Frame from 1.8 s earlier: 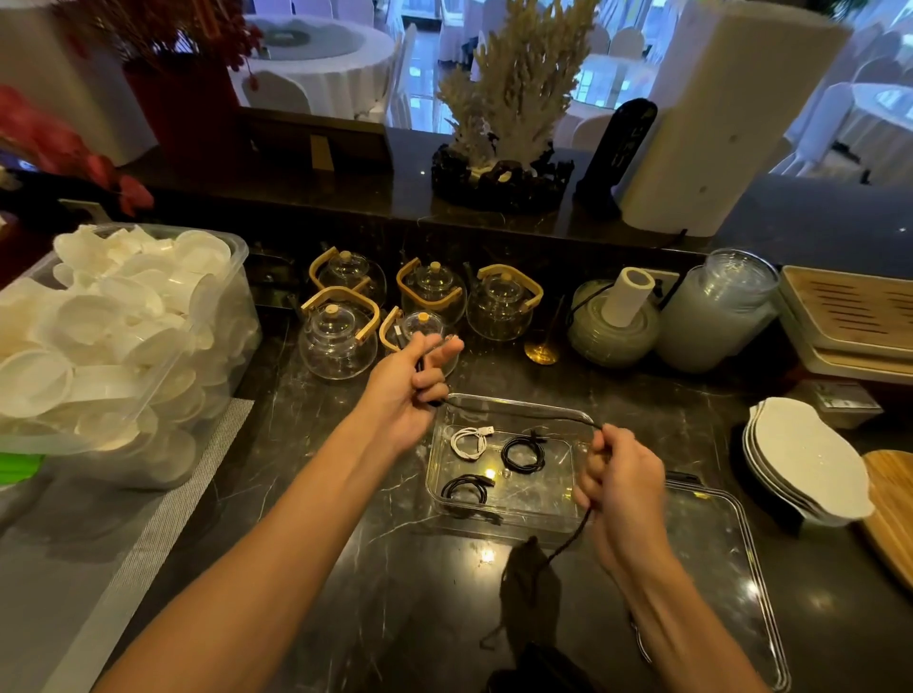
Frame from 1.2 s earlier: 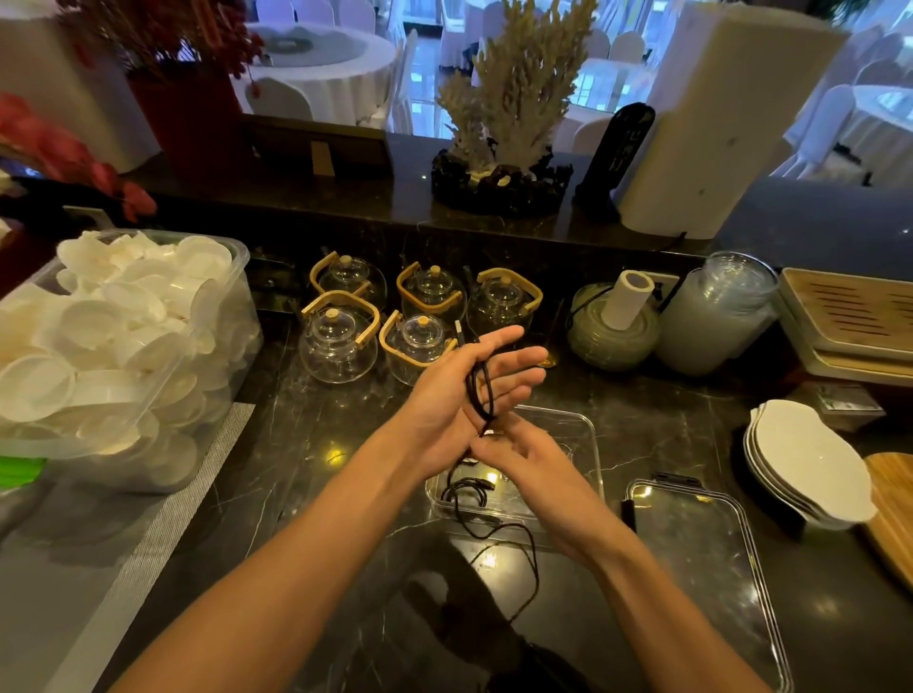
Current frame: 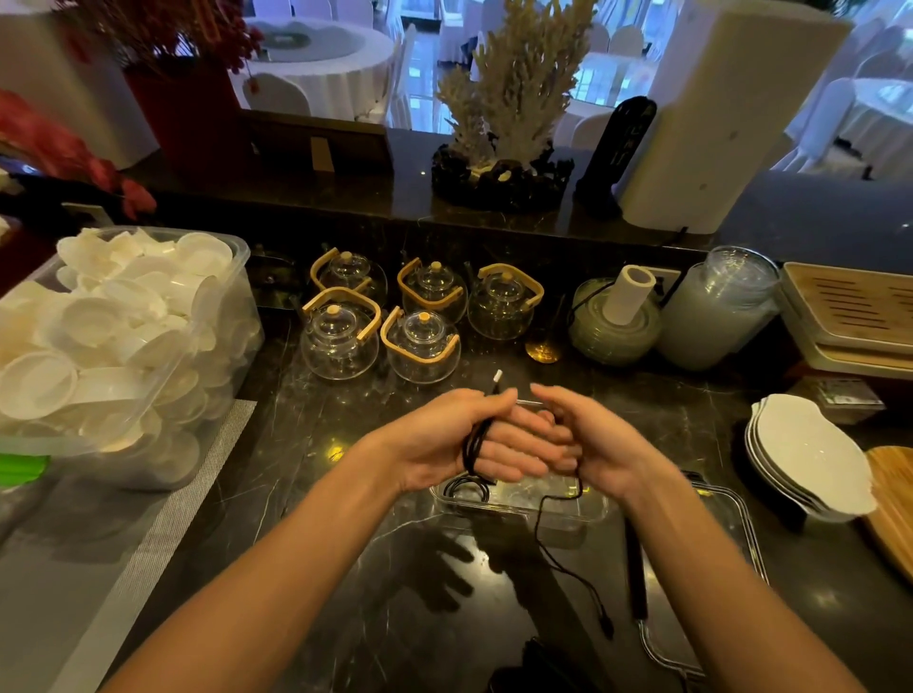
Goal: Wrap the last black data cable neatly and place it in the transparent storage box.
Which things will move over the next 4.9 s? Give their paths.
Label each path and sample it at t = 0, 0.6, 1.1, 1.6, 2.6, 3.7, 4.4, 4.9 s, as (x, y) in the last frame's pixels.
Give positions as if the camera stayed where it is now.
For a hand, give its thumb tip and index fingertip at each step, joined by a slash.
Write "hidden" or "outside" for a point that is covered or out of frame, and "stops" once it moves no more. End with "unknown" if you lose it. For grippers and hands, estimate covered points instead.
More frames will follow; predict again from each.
black data cable: (475, 443) (484, 401) (500, 441) (485, 407) (517, 433) (501, 429) stops
left hand: (519, 394)/(547, 429) (485, 348)/(509, 351) (526, 407)/(548, 444) (485, 365)/(515, 379) (514, 380)/(505, 403) (498, 380)/(496, 407) (484, 377)/(497, 417) (495, 379)/(503, 419)
right hand: (527, 389)/(549, 418) (496, 427)/(495, 491) (533, 394)/(550, 424) (492, 432)/(483, 475) (546, 426)/(527, 431) (519, 452)/(500, 449) (506, 449)/(493, 420) (506, 430)/(513, 409)

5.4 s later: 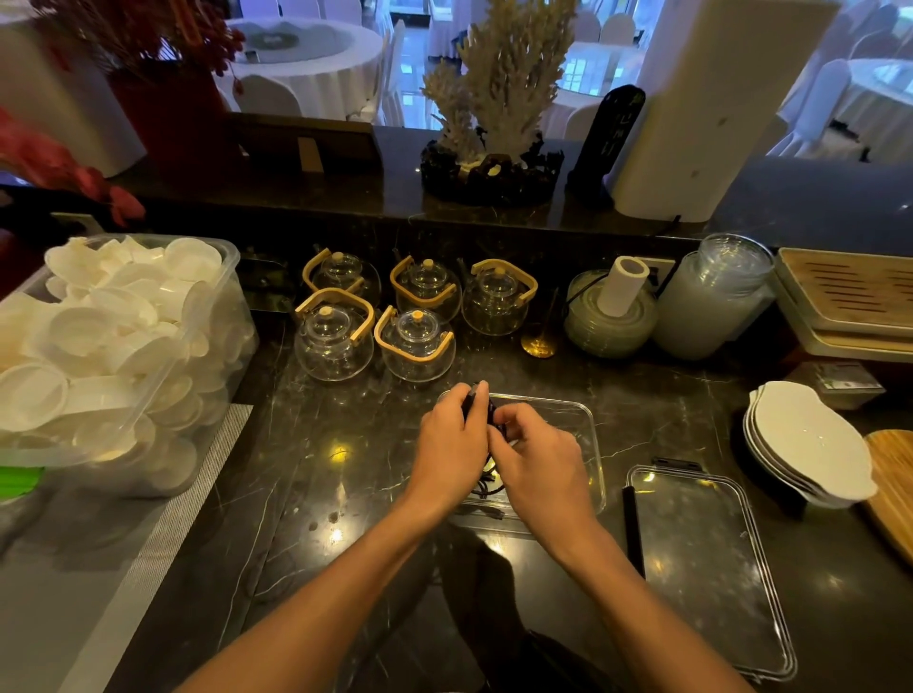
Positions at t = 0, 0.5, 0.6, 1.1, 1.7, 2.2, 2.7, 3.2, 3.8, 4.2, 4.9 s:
black data cable: (488, 414) (463, 436) (458, 433) (493, 447) (487, 453) (493, 460) (489, 449) (503, 433) (496, 439) (490, 449) (487, 452)
left hand: (486, 383)/(488, 422) (440, 395)/(452, 427) (434, 390)/(448, 419) (490, 390)/(493, 427) (475, 395)/(492, 427) (479, 406)/(490, 443) (486, 396)/(486, 433) (489, 398)/(519, 407) (470, 393)/(491, 415) (481, 404)/(492, 430) (480, 389)/(483, 434)
right hand: (487, 424)/(491, 415) (544, 390)/(537, 389) (552, 394)/(541, 399) (496, 422)/(482, 419) (480, 440)/(477, 440) (521, 394)/(514, 382) (531, 388)/(519, 380) (518, 405)/(497, 409) (530, 395)/(519, 402) (520, 404)/(498, 405) (491, 439)/(471, 443)

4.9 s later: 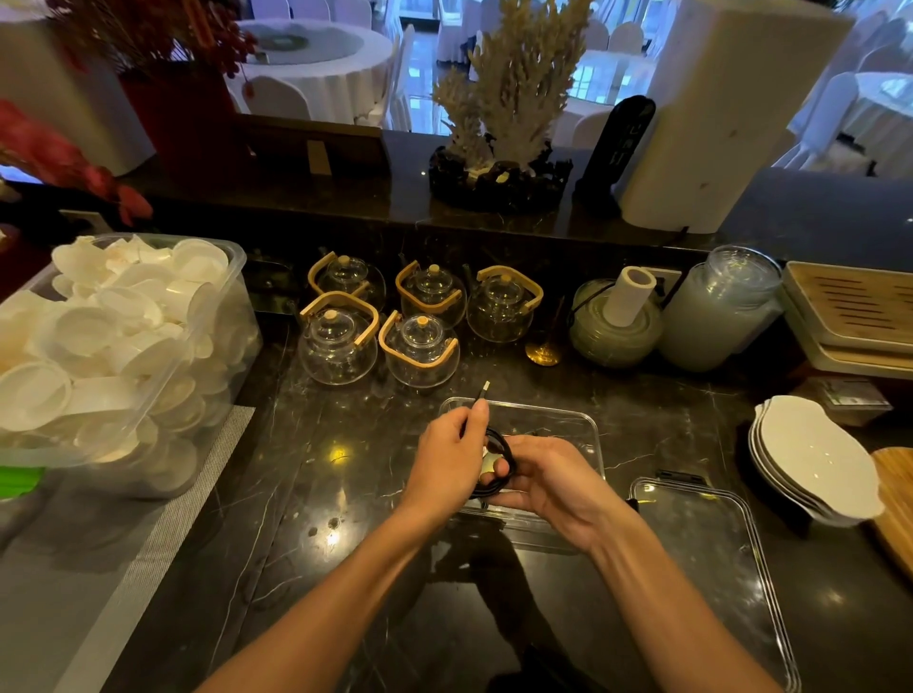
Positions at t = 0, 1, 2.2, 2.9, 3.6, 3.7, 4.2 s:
black data cable: (492, 463) (484, 455) (481, 461) (495, 459) (542, 440) (542, 448) (529, 472)
left hand: (486, 399)/(488, 445) (485, 408)/(490, 443) (483, 419)/(484, 460) (482, 416)/(495, 454) (514, 434)/(520, 435) (512, 447)/(518, 449) (509, 479)/(511, 476)
right hand: (496, 451)/(475, 454) (501, 434)/(483, 450) (495, 438)/(480, 450) (520, 421)/(488, 436) (557, 440)/(552, 433) (558, 453)/(554, 446) (551, 487)/(546, 484)

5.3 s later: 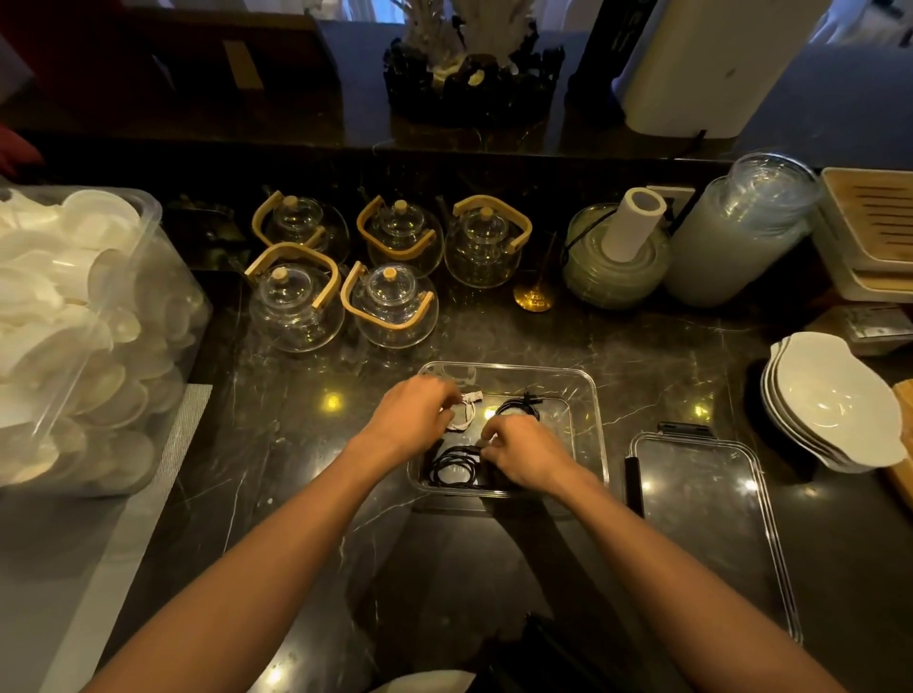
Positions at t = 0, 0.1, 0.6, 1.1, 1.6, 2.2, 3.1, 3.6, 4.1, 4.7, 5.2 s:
black data cable: (455, 467) (455, 467) (442, 466) (486, 391) (500, 395) (491, 389) (448, 348) (451, 380) (433, 322) (425, 338) (480, 376)
left hand: (451, 407)/(458, 395) (448, 407)/(453, 395) (445, 413)/(452, 406) (453, 368)/(462, 384) (488, 391)/(490, 386) (454, 367)/(454, 367) (387, 349)/(379, 367) (437, 323)/(440, 367) (422, 270)/(457, 250) (429, 308)/(418, 259) (476, 356)/(515, 337)
right hand: (484, 449)/(483, 440) (477, 450)/(476, 437) (456, 464)/(460, 447) (484, 379)/(491, 392) (499, 378)/(493, 384) (498, 386)/(493, 397) (546, 338)/(553, 358) (441, 338)/(425, 356) (440, 346)/(441, 375) (453, 371)/(440, 409) (503, 306)/(503, 320)

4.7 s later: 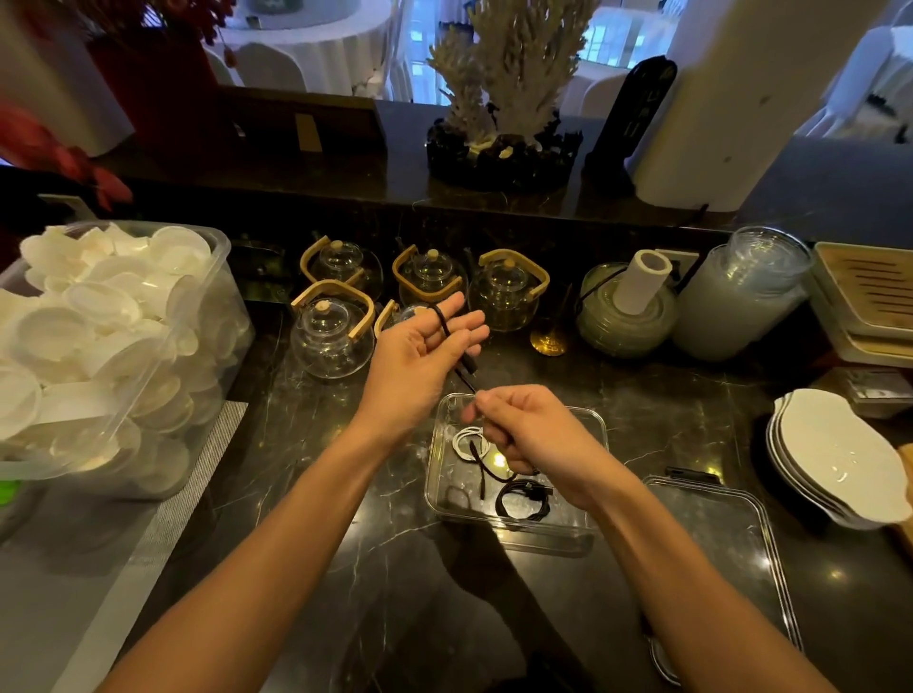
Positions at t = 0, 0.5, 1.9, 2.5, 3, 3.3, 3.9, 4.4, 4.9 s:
black data cable: (459, 360) (506, 393) (521, 414) (505, 395) (505, 402) (501, 407) (502, 407) (490, 415) (494, 419)
left hand: (463, 336)/(455, 296) (501, 379)/(536, 365) (514, 391)/(550, 411) (484, 357)/(492, 380) (489, 365)/(504, 394) (487, 367)/(499, 397) (489, 367)/(509, 390) (472, 373)/(486, 405) (478, 374)/(497, 399)
right hand: (479, 393)/(466, 427) (528, 335)/(527, 348) (540, 383)/(548, 388) (523, 406)/(509, 405) (520, 403)/(502, 399) (508, 417)/(490, 410) (494, 395)/(487, 403) (492, 438)/(487, 410) (508, 439)/(498, 419)

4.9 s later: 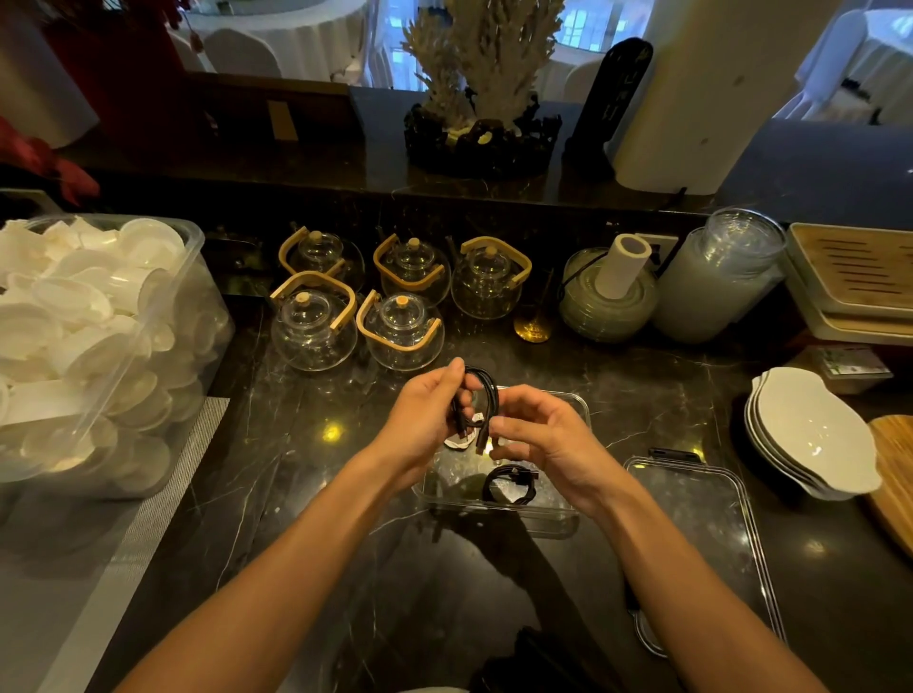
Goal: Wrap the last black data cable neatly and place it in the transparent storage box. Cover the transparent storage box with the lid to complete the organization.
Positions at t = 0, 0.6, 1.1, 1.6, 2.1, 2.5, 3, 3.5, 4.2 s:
black data cable: (476, 404) (483, 422) (462, 458) (451, 479) stops
transparent lid with black clips: (700, 554) (700, 554) (700, 554) (700, 554) (700, 554) (700, 554) (695, 557) (695, 582) (802, 505)
left hand: (459, 360)/(479, 385) (472, 412)/(481, 408) (451, 433)/(445, 432) (439, 446)/(443, 438) (458, 411)/(454, 405) (565, 449)/(561, 448) (653, 580)/(628, 595) (657, 590)/(649, 600) (814, 515)/(819, 507)
right hand: (490, 424)/(481, 405) (496, 423)/(492, 424) (481, 458)/(481, 458) (474, 480)/(474, 491) (517, 431)/(527, 448) (656, 459)/(654, 471) (715, 614)/(754, 616) (719, 676)/(733, 641) (856, 616)/(844, 590)

